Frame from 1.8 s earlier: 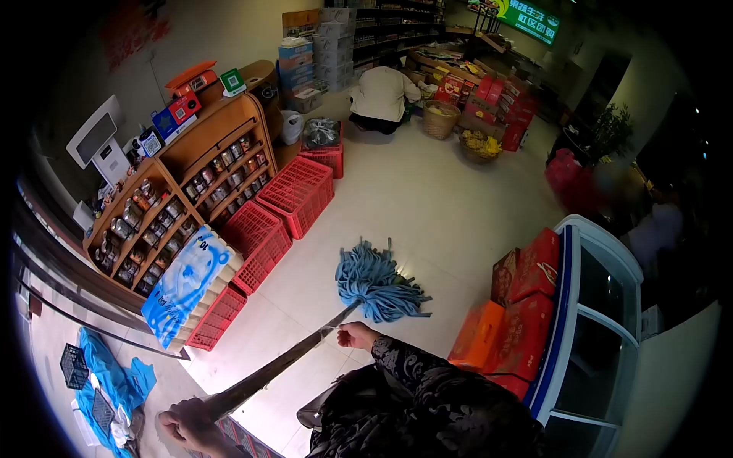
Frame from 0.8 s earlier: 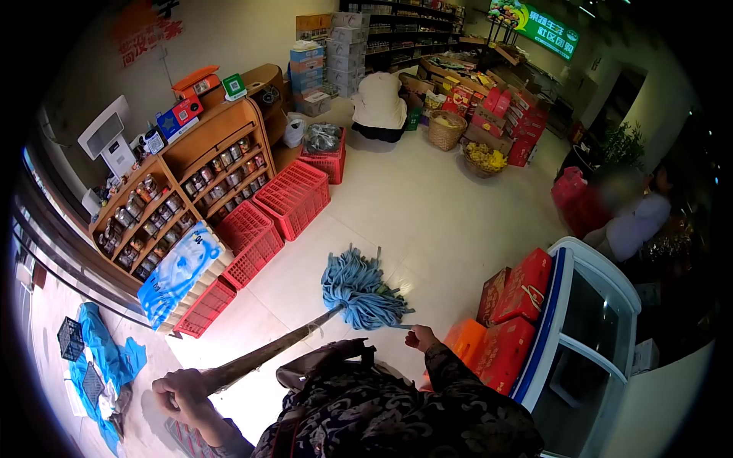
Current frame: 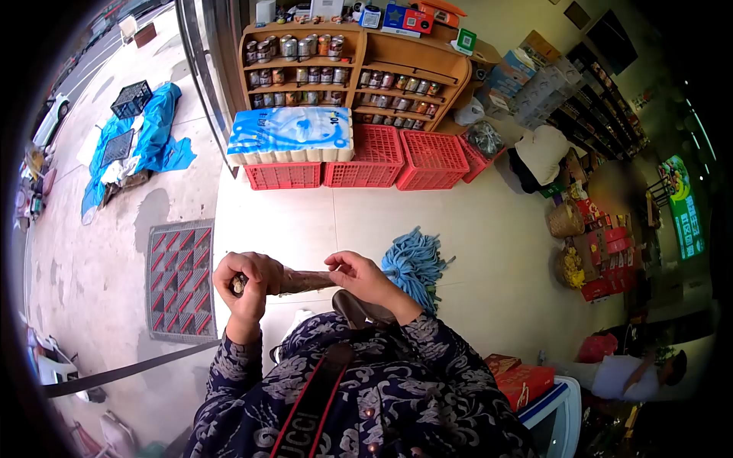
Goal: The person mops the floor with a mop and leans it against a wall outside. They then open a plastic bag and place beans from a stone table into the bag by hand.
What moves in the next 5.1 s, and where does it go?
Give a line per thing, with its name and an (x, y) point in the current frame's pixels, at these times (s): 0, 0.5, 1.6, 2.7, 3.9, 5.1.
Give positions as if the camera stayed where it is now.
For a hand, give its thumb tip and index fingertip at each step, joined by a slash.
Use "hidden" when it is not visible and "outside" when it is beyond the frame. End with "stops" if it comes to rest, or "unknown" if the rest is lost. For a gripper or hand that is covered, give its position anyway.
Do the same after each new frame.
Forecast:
blue string mop with wooden handle: (321, 279) (290, 269) (186, 205) hidden (290, 161) (120, 193)
left hand: (260, 270)/(254, 279) (196, 264)/(195, 269) (101, 182)/(101, 189) unknown
right hand: (332, 279)/(330, 267) (336, 256)/(340, 262) (249, 221)/(250, 223) unknown

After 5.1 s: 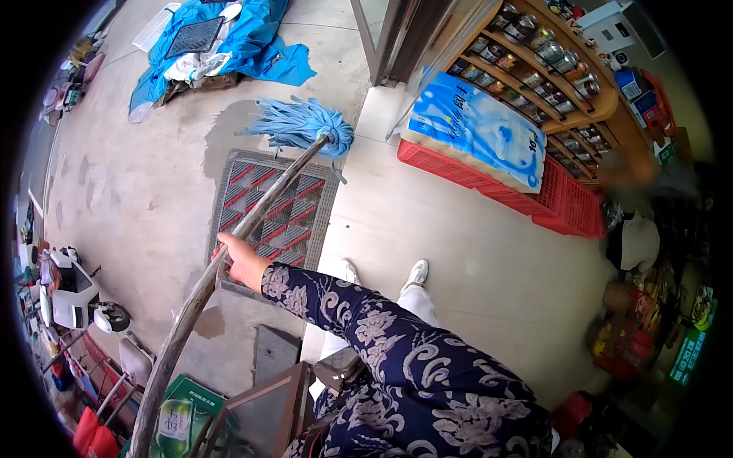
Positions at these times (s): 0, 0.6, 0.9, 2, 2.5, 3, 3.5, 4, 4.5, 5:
blue string mop with wooden handle: (258, 213) (413, 241) (484, 266) (532, 336) (515, 304) (540, 334) (561, 375) (562, 378) (554, 347) (561, 337)
left hand: (138, 457)/outside (144, 330)/(142, 332) (343, 297)/(329, 292) (573, 305)/(568, 300) (570, 282)/(557, 275) (580, 351)/(560, 348) (583, 389)/(577, 385) (576, 381)/(575, 372) (553, 341)/(552, 330) (545, 324)/(544, 314)
right hand: (221, 235)/(224, 242) (377, 233)/(375, 234) (467, 248)/(464, 249) (507, 332)/(505, 334) (482, 293)/(480, 293) (496, 307)/(491, 308) (538, 361)/(536, 351) (548, 365)/(543, 356) (539, 331)/(534, 330) (556, 325)/(555, 326)

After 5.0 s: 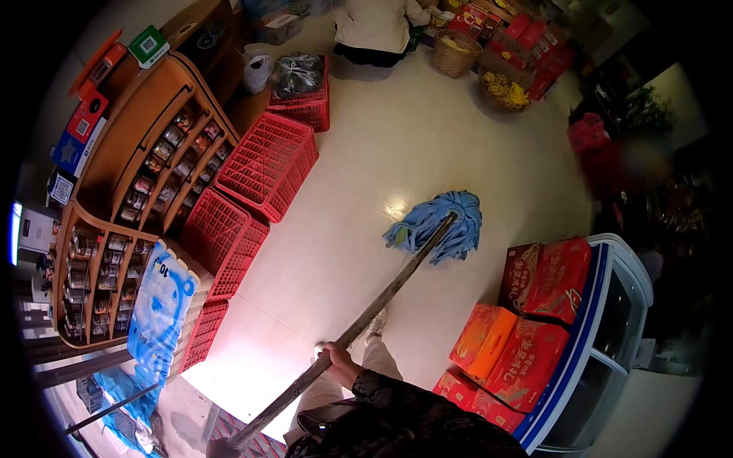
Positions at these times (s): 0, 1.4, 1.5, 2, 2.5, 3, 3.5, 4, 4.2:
blue string mop with wooden handle: (372, 311) (317, 31) (314, 25) (299, 15) (306, 6) outside outside outside outside
left hand: (238, 450)/(230, 446) (301, 193)/(296, 197) (306, 163)/(302, 166) (293, 84)/(287, 90) (294, 41)/(289, 43) (292, 14)/(287, 15) outside outside outside
right hand: (324, 345)/(326, 346) (302, 39)/(305, 42) (302, 30)/(304, 33) (289, 26)/(290, 28) (297, 11)/(298, 12) outside outside (292, 9)/(293, 8) (280, 16)/(281, 16)

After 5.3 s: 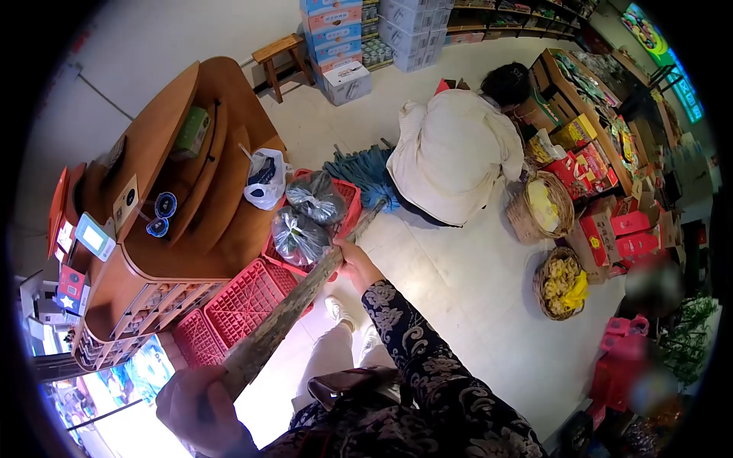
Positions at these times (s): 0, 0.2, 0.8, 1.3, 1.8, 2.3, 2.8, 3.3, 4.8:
blue string mop with wooden handle: (332, 261) (340, 316) (331, 443) outside outside outside outside outside outside
left hand: (211, 382)/(213, 374) outside/(223, 445) outside outside outside outside unknown
right hand: (334, 238)/(333, 241) (342, 273)/(341, 276) (327, 403)/(324, 404) (345, 456)/(342, 457) (354, 452)/(354, 454) outside outside outside outside

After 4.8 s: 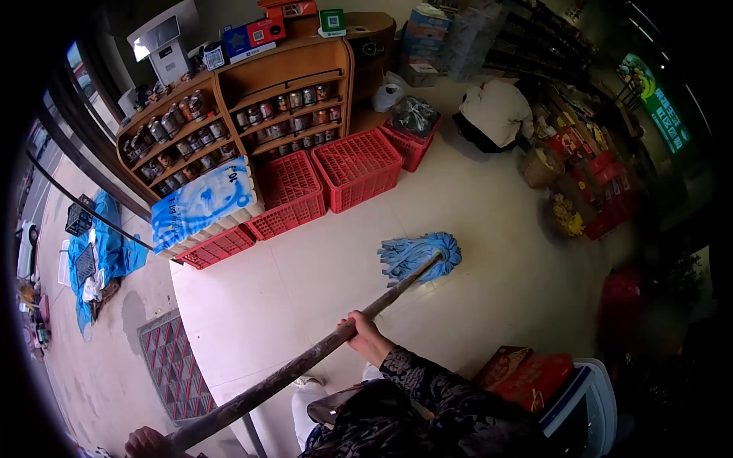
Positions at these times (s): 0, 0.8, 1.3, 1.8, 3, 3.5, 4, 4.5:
blue string mop with wooden handle: (372, 310) (420, 195) (433, 126) (443, 87) (425, 32) (432, 44) stops
left hand: (129, 456)/(139, 455) (219, 131)/(225, 155) (302, 41)/(299, 56) (340, 30)/(346, 38) (407, 7)/(410, 14) (447, 20)/(448, 24) outside/(443, 1) outside
right hand: (346, 315)/(349, 315) (423, 217)/(424, 220) (424, 149)/(423, 152) (426, 102)/(425, 102) (417, 34)/(415, 35) (417, 63)/(415, 64) (418, 61)/(416, 63) (423, 58)/(422, 59)

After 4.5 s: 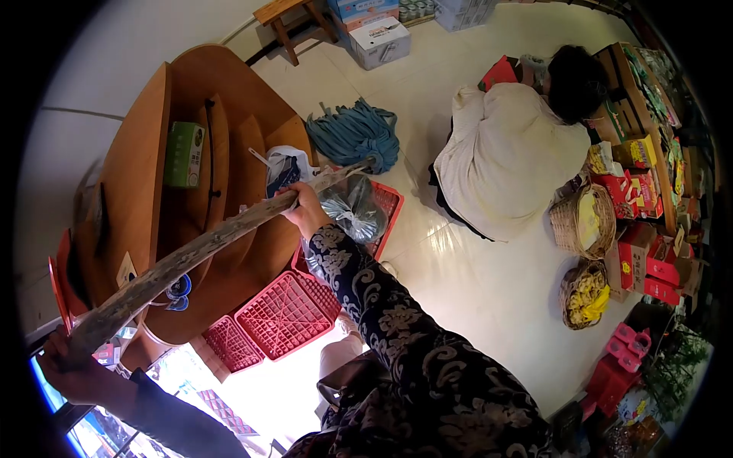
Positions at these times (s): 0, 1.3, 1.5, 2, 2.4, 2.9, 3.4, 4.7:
blue string mop with wooden handle: (275, 206) (381, 384) (374, 379) (477, 349) (534, 357) (517, 410) outside outside
right hand: (290, 184)/(291, 185) (390, 332)/(387, 325) (381, 339)/(378, 336) (448, 333)/(449, 331) (526, 318)/(524, 318) (512, 374)/(509, 373) (423, 434)/(422, 434) outside

